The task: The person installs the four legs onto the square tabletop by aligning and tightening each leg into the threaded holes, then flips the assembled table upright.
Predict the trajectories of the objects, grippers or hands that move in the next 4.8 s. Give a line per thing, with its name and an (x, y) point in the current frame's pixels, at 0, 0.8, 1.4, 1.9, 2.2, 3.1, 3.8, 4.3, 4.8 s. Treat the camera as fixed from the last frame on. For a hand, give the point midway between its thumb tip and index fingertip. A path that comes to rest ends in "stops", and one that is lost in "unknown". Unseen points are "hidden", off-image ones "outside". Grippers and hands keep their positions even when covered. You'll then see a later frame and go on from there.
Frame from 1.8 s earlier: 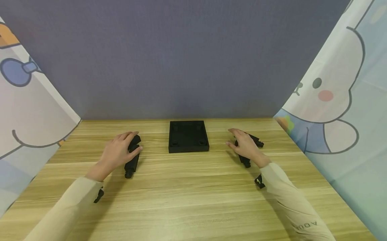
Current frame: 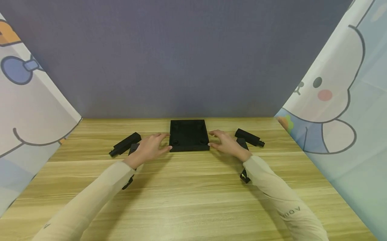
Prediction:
black square tabletop: (189, 135) (188, 135) (188, 135) (188, 135) (189, 136) (189, 141) (189, 145) stops
left hand: (168, 142) (172, 144) (173, 145) (172, 145) (173, 146) (172, 153) (172, 157) (172, 160) (172, 161)
right hand: (209, 140) (204, 143) (204, 144) (204, 144) (204, 145) (205, 151) (206, 156) (207, 158) (208, 159)

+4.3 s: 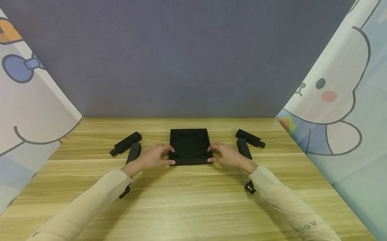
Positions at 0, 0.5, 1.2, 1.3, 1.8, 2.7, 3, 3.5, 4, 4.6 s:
right hand: (207, 159) (208, 159) (213, 152) (215, 150) (226, 144) (238, 139) (239, 141) stops

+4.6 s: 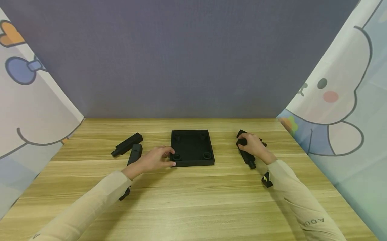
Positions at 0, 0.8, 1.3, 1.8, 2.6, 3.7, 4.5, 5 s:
black table leg: (246, 153) (246, 152) (245, 150) (245, 149) (244, 144) (233, 134) (222, 126) (212, 125)
right hand: (240, 143) (239, 141) (239, 140) (240, 139) (241, 134) (234, 126) (221, 119) (210, 119)

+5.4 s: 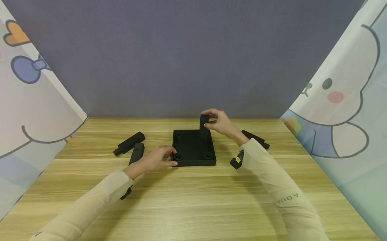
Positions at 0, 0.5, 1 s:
black table leg: (204, 128) (194, 127) (186, 122)
right hand: (202, 120) (191, 118) (182, 112)

